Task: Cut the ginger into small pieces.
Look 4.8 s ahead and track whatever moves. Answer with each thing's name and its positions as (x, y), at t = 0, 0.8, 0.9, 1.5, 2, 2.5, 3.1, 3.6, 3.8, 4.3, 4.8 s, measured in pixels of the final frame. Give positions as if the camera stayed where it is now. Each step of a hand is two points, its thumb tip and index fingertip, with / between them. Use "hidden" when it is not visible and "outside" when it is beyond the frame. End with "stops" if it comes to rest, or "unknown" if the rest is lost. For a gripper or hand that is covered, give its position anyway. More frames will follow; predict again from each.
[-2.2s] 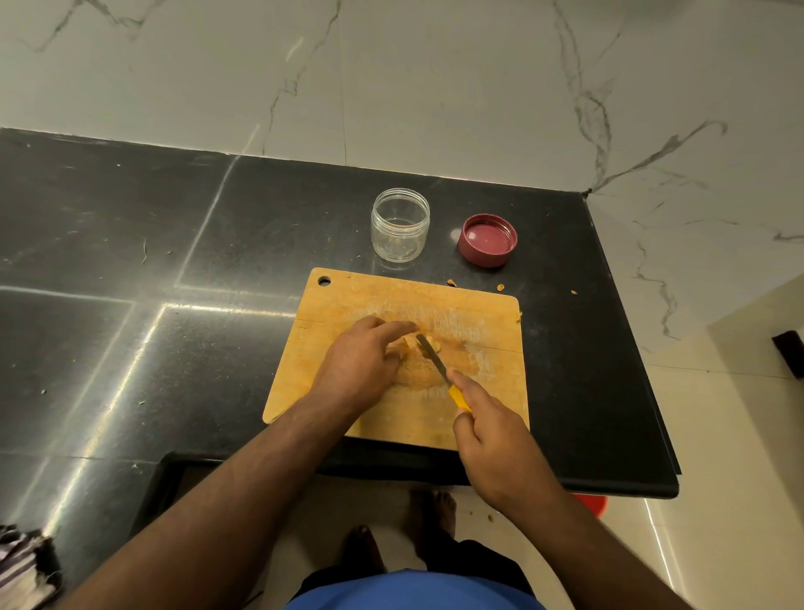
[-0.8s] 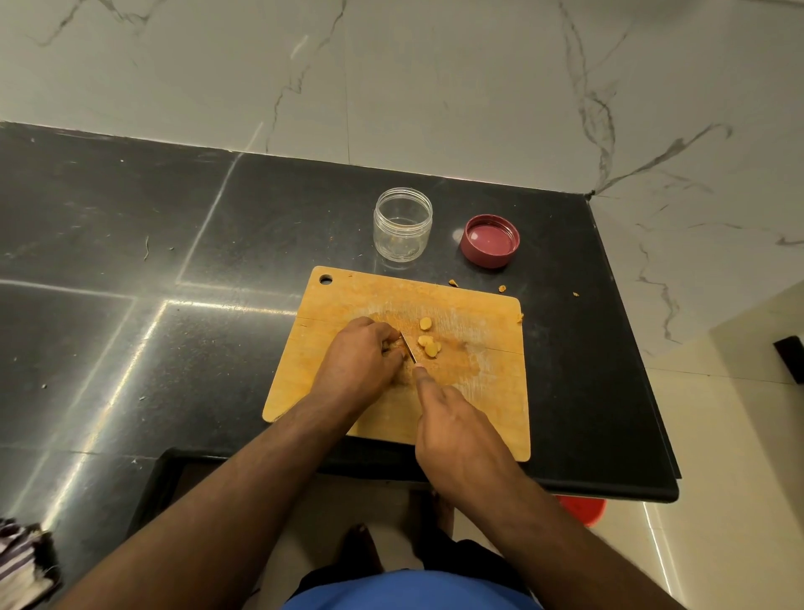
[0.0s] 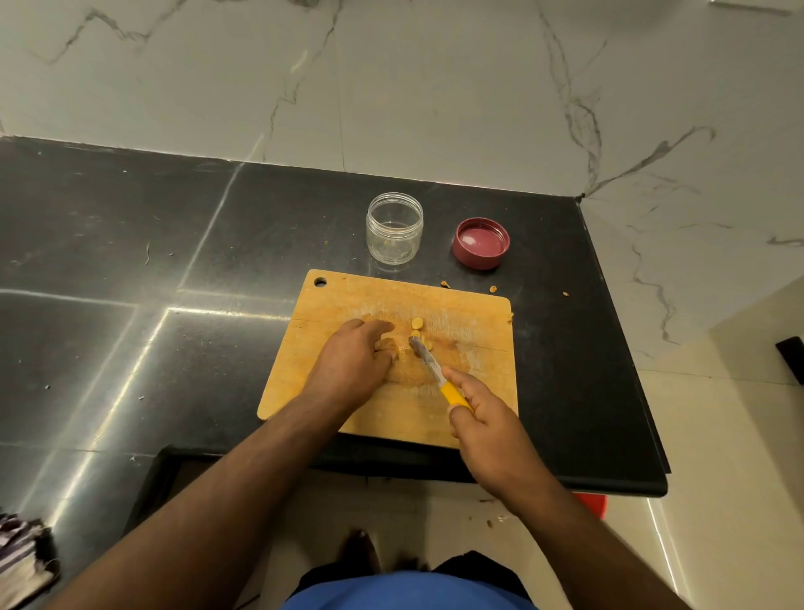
yellow-handled knife: (440, 375) (446, 380) (443, 381) (410, 375) (399, 365) (424, 385) (436, 372) (403, 367) (401, 366) (395, 365) (425, 383)
left hand: (391, 343)/(391, 317) (392, 350)/(386, 329) (392, 350)/(385, 330) (389, 346)/(385, 335) (387, 346)/(387, 340) (387, 348)/(381, 326) (384, 353)/(391, 319) (386, 355)/(381, 341) (385, 355)/(381, 342) (383, 356)/(382, 356) (385, 358)/(379, 341)
right hand: (454, 403)/(440, 363) (461, 404)/(445, 361) (456, 407)/(441, 362) (417, 409)/(413, 361) (412, 407)/(402, 354) (433, 419)/(429, 371) (444, 406)/(440, 359) (410, 407)/(408, 358) (407, 408)/(407, 359) (403, 404)/(395, 355) (429, 421)/(425, 371)

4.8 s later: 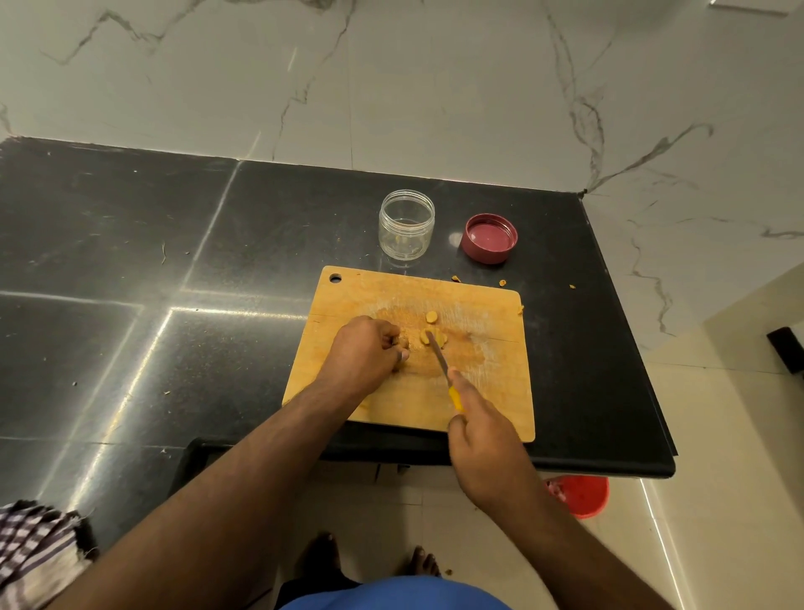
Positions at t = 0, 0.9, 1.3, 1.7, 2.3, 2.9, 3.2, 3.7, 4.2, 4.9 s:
yellow-handled knife: (446, 372) (439, 372) (440, 371) (436, 370) (414, 360) (407, 352) (425, 373) (449, 367) (447, 363) (412, 359)
left hand: (404, 350)/(397, 334) (397, 345)/(391, 318) (394, 346)/(388, 320) (400, 346)/(391, 320) (399, 350)/(392, 330) (395, 351)/(394, 338) (398, 349)/(389, 327) (398, 348)/(407, 308) (399, 350)/(392, 327) (398, 352)/(398, 342)
right hand: (451, 408)/(445, 361) (449, 402)/(441, 358) (448, 405)/(441, 359) (442, 403)/(436, 357) (421, 400)/(416, 351) (425, 394)/(412, 342) (437, 417)/(431, 368) (460, 391)/(447, 350) (455, 393)/(448, 346) (424, 400)/(415, 350)

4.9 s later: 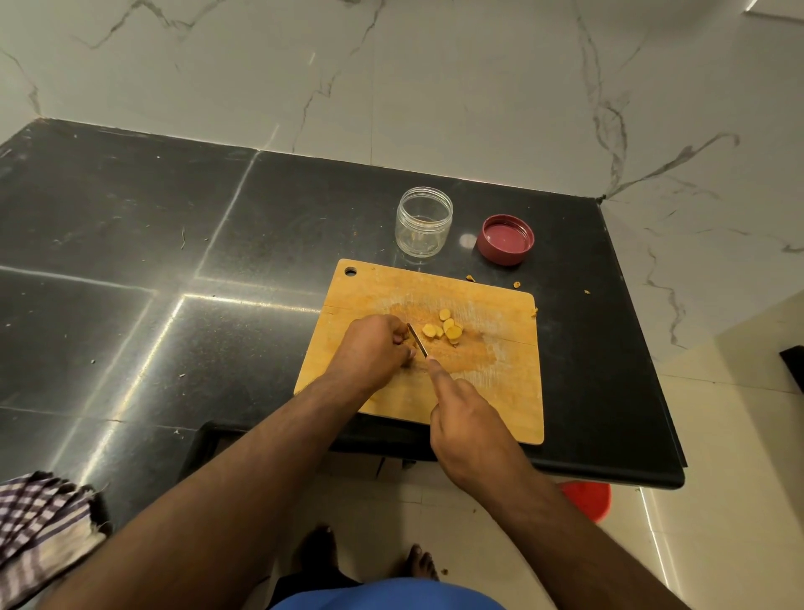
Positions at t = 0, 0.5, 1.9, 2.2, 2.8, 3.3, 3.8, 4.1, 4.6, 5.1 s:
yellow-handled knife: (426, 355) (420, 348) (430, 351) (423, 354) (419, 361) (416, 353) (420, 352) (428, 367) (465, 361) (466, 378)
left hand: (410, 348)/(410, 338) (406, 346)/(409, 349) (410, 347)/(404, 330) (409, 347)/(406, 337) (404, 343)/(406, 340) (404, 343)/(406, 338) (406, 345)/(407, 337) (409, 344)/(403, 331) (412, 347)/(405, 323) (397, 334)/(410, 325)
right hand: (435, 396)/(429, 346) (437, 389)/(423, 337) (438, 392)/(434, 341) (431, 400)/(426, 349) (428, 415)/(420, 351) (429, 405)/(417, 346) (433, 402)/(420, 342) (438, 422)/(432, 363) (480, 394)/(468, 350) (481, 404)/(469, 363)

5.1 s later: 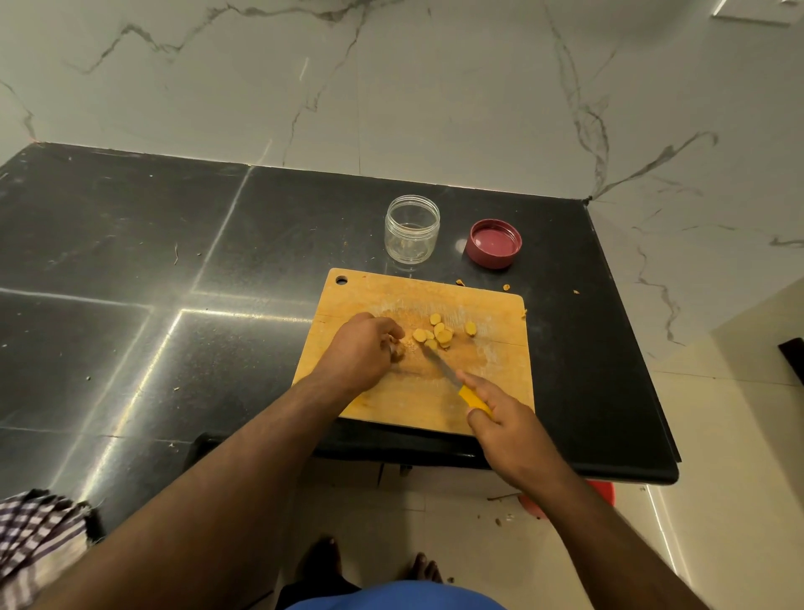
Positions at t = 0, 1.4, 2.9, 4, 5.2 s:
yellow-handled knife: (456, 381) (423, 370) (453, 384) (470, 376) (493, 371)
left hand: (388, 341)/(400, 331) (397, 352)/(394, 329) (411, 342)/(403, 323) (426, 352)/(419, 350) (454, 314)/(465, 320)
right hand: (472, 406)/(458, 366) (430, 399)/(426, 352) (459, 415)/(455, 367) (474, 404)/(471, 361) (499, 403)/(497, 363)

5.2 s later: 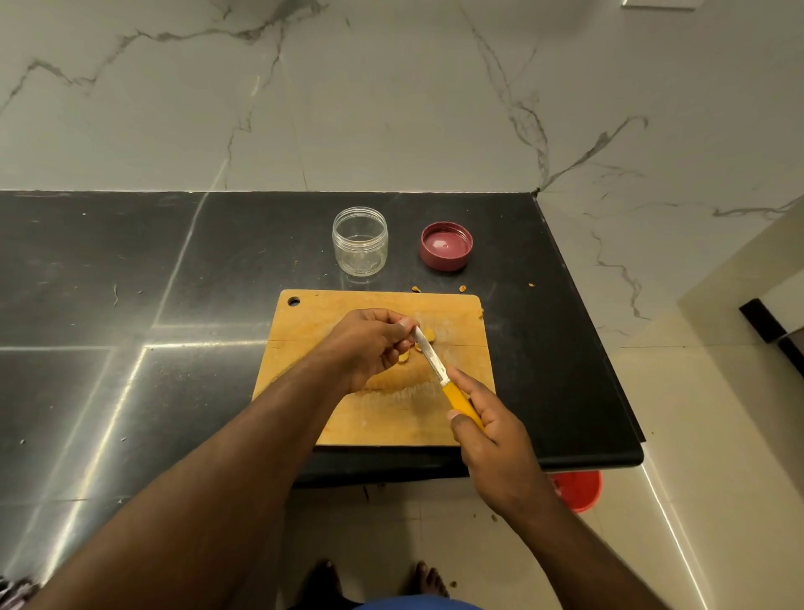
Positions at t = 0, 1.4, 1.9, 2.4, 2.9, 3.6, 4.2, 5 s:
yellow-handled knife: (445, 380) (441, 372) (413, 388) (410, 394) (410, 395) (399, 402) (396, 408) (369, 390)
left hand: (406, 325)/(417, 329) (358, 342)/(361, 327) (354, 366)/(352, 348) (346, 367)/(342, 359) (345, 364)/(348, 350) (365, 377)/(357, 358) (363, 374)/(357, 362) (356, 378)/(350, 361)
right hand: (455, 411)/(447, 371) (447, 404)/(440, 360) (421, 417)/(414, 372) (418, 424)/(412, 378) (418, 426)/(413, 380) (409, 426)/(401, 381) (404, 433)/(400, 389) (377, 435)/(372, 382)

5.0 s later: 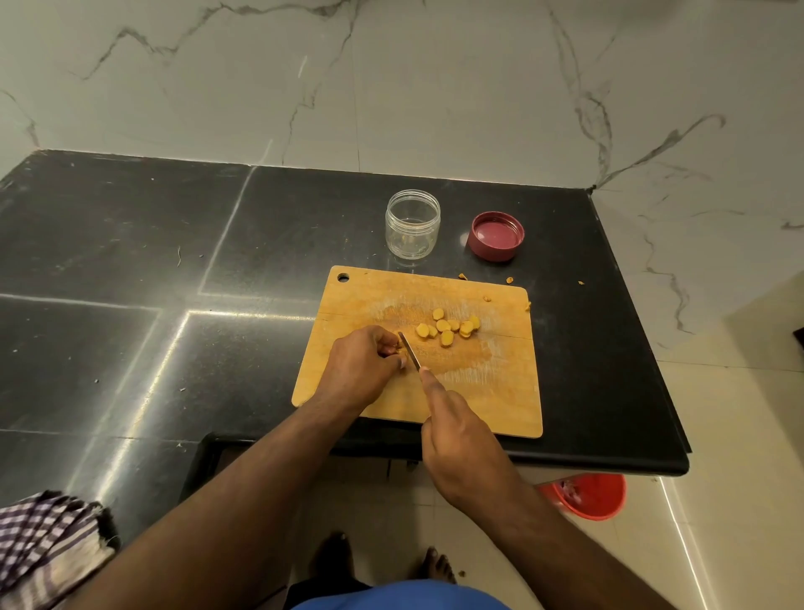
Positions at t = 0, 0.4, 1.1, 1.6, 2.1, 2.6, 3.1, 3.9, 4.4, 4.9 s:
yellow-handled knife: (418, 367) (415, 368) (411, 365) (414, 367) (412, 365) (420, 379) (467, 359) (439, 382) (424, 363) (415, 365)
left hand: (402, 356)/(396, 340) (400, 355)/(398, 342) (400, 355)/(397, 343) (400, 352)/(400, 342) (399, 350)/(402, 343) (401, 350)/(392, 334) (403, 354)/(399, 323) (401, 357)/(400, 337) stops
right hand: (423, 411)/(421, 360) (425, 419)/(419, 364) (424, 416)/(414, 356) (427, 419)/(416, 357) (424, 416)/(412, 354) (426, 430)/(424, 373) (473, 394)/(465, 343) (448, 407)/(439, 362) (429, 407)/(427, 357) (424, 416)/(417, 361)

